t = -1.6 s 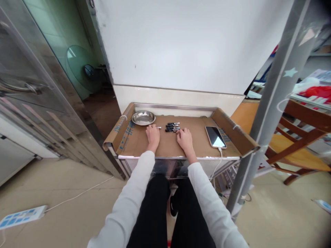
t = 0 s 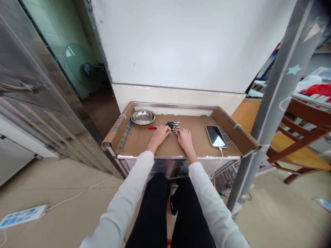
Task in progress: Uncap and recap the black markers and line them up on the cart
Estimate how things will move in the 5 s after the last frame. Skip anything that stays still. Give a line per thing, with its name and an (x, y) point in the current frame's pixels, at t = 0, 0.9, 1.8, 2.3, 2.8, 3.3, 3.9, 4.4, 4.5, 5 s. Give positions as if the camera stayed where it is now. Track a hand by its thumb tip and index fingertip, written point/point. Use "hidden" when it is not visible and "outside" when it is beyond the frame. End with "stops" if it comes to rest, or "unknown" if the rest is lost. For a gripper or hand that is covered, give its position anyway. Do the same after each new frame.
black marker: (173, 130) (174, 129) (168, 128) (158, 128) (155, 129) (152, 130) stops
left hand: (170, 132)/(171, 132) (172, 132)/(173, 128) (169, 130)/(169, 129) (159, 129)/(158, 129) (157, 129)/(159, 128) (168, 128)/(169, 129) (170, 131)/(170, 130) (171, 130)/(171, 129) (171, 129)/(171, 130) (171, 131)/(174, 128)
right hand: (177, 133)/(176, 133) (180, 132)/(179, 131) (175, 135)/(174, 122) (180, 134)/(177, 129) (181, 133)/(181, 131) (181, 132)/(180, 131) (178, 130)/(177, 131) (175, 131)/(174, 130) (174, 131)/(172, 130) (183, 128)/(181, 128)

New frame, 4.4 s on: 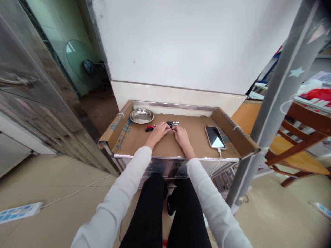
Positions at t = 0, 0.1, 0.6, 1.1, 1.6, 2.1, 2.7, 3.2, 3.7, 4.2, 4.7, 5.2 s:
black marker: (171, 129) (171, 129) (172, 130) (171, 129) (169, 128) (163, 128) (156, 129) (152, 131) stops
left hand: (170, 130)/(170, 129) (170, 129)/(169, 130) (169, 131)/(173, 128) (170, 131)/(170, 129) (168, 131)/(171, 128) (164, 129)/(166, 126) (157, 131)/(157, 128) (171, 130)/(173, 128) (170, 129)/(170, 126) (172, 129)/(173, 129) (173, 128)/(175, 127) (176, 131)/(174, 130)
right hand: (174, 131)/(172, 130) (173, 131)/(171, 130) (182, 129)/(180, 128) (181, 129)/(179, 129) (177, 135)/(177, 118) (178, 130)/(180, 120) (178, 129)/(177, 124) (179, 131)/(178, 129) (179, 131)/(179, 130) (179, 129)/(178, 130) (176, 129)/(173, 129) (179, 130)/(175, 129)

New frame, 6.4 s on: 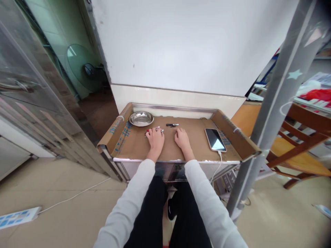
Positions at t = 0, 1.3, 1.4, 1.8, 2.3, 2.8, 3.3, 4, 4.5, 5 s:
black marker: (159, 131) (153, 137) stops
left hand: (162, 133)/(161, 131) (168, 128)/(169, 126) (169, 128)/(170, 128) (169, 129)/(170, 128) (171, 129)/(172, 129) (172, 129)/(173, 129) (172, 128)/(173, 128) (169, 130)/(173, 122) (173, 131)/(172, 129) (172, 131)/(173, 128)
right hand: (178, 134)/(174, 130) (178, 132)/(175, 126) (177, 132)/(175, 127) (179, 132)/(178, 129) (179, 131)/(178, 130) (181, 131)/(179, 129) (177, 130)/(174, 129) (177, 130)/(174, 130) (180, 129)/(178, 129) (183, 128)/(181, 128)

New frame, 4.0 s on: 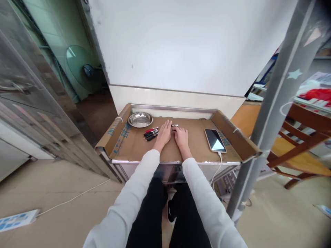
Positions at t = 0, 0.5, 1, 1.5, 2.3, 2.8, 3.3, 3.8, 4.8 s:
black marker: (173, 126) (174, 129) (175, 129) (174, 129) (160, 132) (157, 134) (155, 135) (152, 138) (154, 135)
left hand: (168, 131)/(172, 123) (172, 132)/(171, 130) (171, 132)/(172, 129) (170, 132)/(171, 129) (161, 135)/(162, 131) (158, 137)/(155, 130) (156, 136)/(156, 130) (168, 139)/(172, 134) (154, 135)/(155, 134)
right hand: (176, 131)/(173, 131) (179, 130)/(177, 130) (182, 129)/(180, 129) (182, 129)/(180, 128) (177, 135)/(175, 123) (177, 134)/(175, 124) (176, 134)/(175, 124) (176, 133)/(172, 130) (176, 134)/(172, 131)

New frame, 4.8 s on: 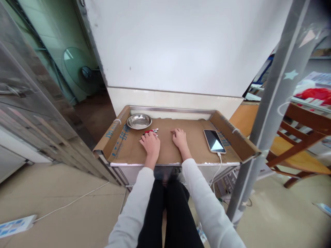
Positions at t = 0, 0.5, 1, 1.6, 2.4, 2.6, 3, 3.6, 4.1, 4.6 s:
black marker: (154, 136) (161, 137) (166, 127) (170, 128) (173, 126) (173, 127) (166, 124) (170, 128) stops
left hand: (154, 137)/(155, 136) (163, 139)/(163, 137) (169, 127)/(170, 125) (173, 130)/(171, 126) (171, 128)/(170, 122) (170, 126)/(168, 123) (166, 124)/(166, 121) (168, 130)/(170, 129) (174, 136)/(174, 132) (171, 133)/(171, 132)
right hand: (176, 135)/(172, 132) (176, 135)/(172, 132) (178, 130)/(174, 129) (178, 125)/(176, 127) (177, 128)/(177, 127) (177, 128)/(177, 127) (178, 128)/(178, 127) (180, 127)/(182, 126) (176, 129)/(177, 128) (174, 133)/(172, 129)

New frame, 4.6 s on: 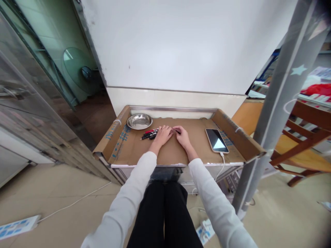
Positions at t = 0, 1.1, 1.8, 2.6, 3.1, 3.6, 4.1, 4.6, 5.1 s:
black marker: (153, 137) (153, 137) (153, 137) (153, 137) (163, 134) (163, 130) (168, 130) (169, 130) (171, 125)
left hand: (172, 133)/(172, 132) (171, 132)/(172, 132) (167, 131)/(169, 129) (164, 129)/(167, 128) (163, 135)/(164, 133) (162, 133)/(163, 130) (167, 132)/(169, 129) (170, 132)/(171, 124) (169, 126)/(168, 120)

